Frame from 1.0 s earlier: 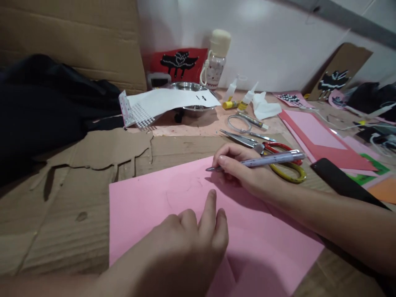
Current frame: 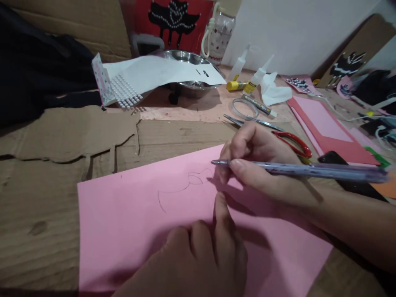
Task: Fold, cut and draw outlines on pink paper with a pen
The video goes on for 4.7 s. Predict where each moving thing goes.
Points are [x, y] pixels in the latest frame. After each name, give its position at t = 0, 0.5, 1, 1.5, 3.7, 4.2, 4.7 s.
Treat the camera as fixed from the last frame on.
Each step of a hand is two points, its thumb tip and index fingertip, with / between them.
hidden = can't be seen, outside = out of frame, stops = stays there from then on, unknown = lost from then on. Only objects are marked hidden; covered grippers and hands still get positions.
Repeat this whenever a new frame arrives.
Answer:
purple pen: [297, 169] [282, 173] [277, 173] [276, 173] [274, 150] [271, 153] [280, 151]
right hand: [212, 170]/[234, 162] [208, 174]/[231, 178] [210, 179]/[229, 178] [207, 174]/[227, 175] [219, 137]/[230, 146] [222, 144]/[232, 154] [223, 139]/[228, 148]

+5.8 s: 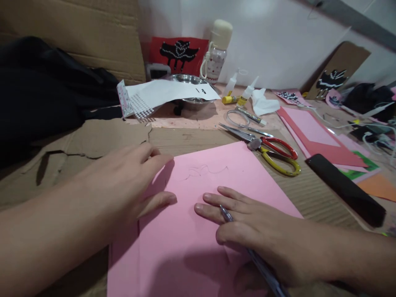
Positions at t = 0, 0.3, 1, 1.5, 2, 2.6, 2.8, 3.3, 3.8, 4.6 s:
purple pen: [252, 252] [253, 256] [254, 251] [254, 247] [256, 222] [274, 177] [273, 177] [317, 172] [266, 154] [229, 192]
pink paper sheet with drawn outline: [195, 219] [195, 223] [198, 219] [196, 215] [197, 215] [203, 207] [204, 206] [207, 217] [205, 228] [205, 228]
left hand: [164, 181]/[165, 169] [172, 185]/[176, 162] [179, 175]/[171, 179] [180, 172]/[170, 174] [180, 170]/[173, 170] [174, 161]/[164, 169] [175, 161]/[169, 167] [176, 170]/[175, 171] unknown
right hand: [235, 274]/[220, 253] [233, 276]/[218, 252] [227, 271]/[218, 243] [227, 279]/[216, 233] [229, 207]/[225, 210] [250, 166]/[266, 159] [252, 162]/[266, 163] [266, 145]/[281, 157] [251, 145]/[248, 146] [205, 182]/[198, 187]

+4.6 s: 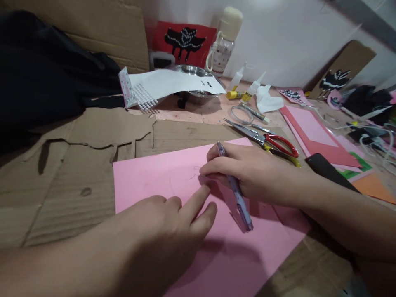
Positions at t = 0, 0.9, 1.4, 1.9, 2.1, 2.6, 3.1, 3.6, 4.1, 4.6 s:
purple pen: [235, 186] [231, 188] [230, 188] [232, 190] [233, 188] [232, 187] [231, 181] [227, 184] [231, 185] [224, 185]
left hand: [186, 238]/[193, 222] [186, 238]/[190, 222] [184, 234]/[198, 215] [179, 237]/[190, 224] [180, 232]/[201, 209] [190, 246]/[185, 232] [185, 247]/[194, 220] [184, 239]/[194, 219] [181, 245]/[196, 217] [186, 243]/[191, 217]
right hand: [211, 176]/[203, 181] [206, 174]/[214, 185] [206, 176]/[215, 184] [212, 184]/[211, 188] [208, 175]/[210, 180] [208, 180]/[204, 183] [201, 172]/[201, 172] [202, 168]/[206, 180] [206, 174]/[205, 178] [193, 167]/[207, 176]

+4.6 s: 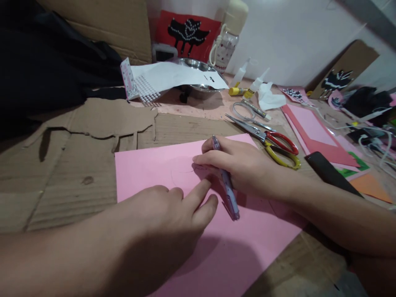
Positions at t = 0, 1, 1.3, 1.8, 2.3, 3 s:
purple pen: [225, 177] [225, 177] [224, 177] [237, 166] [236, 170] [232, 178]
small gray eraser: hidden hidden hidden [209, 145] [210, 153] [209, 167]
left hand: [186, 234]/[191, 210] [186, 231]/[194, 209] [186, 232]/[197, 206] [195, 228]/[194, 216] [190, 238]/[198, 213] [183, 231]/[201, 204]
right hand: [195, 159]/[209, 169] [196, 160]/[210, 171] [196, 160]/[207, 170] [207, 157]/[201, 147] [207, 162]/[201, 152] [214, 174]/[204, 175]

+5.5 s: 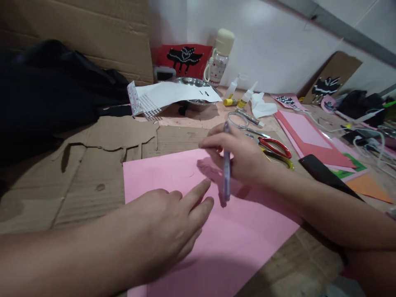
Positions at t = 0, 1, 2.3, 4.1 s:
purple pen: [227, 162] [236, 152] [236, 145] [235, 146]
left hand: [192, 230]/[193, 220] [184, 234]/[201, 208] [183, 221]/[204, 214] [180, 224]/[200, 214]
right hand: [204, 149]/[201, 148] [210, 142]/[204, 159] [188, 156]/[207, 158] [185, 161]/[205, 159]

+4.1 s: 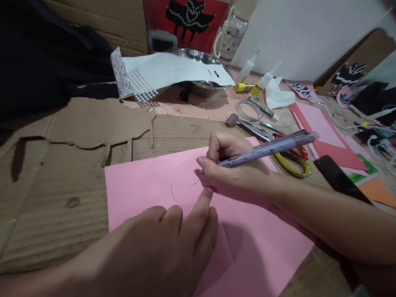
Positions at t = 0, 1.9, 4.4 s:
purple pen: [260, 152] [263, 148] [288, 120]
left hand: [180, 239]/[204, 223] [183, 240]/[204, 220] [206, 261]/[232, 243]
right hand: [189, 165]/[215, 164] [201, 167]/[223, 165] [241, 111]/[249, 128]

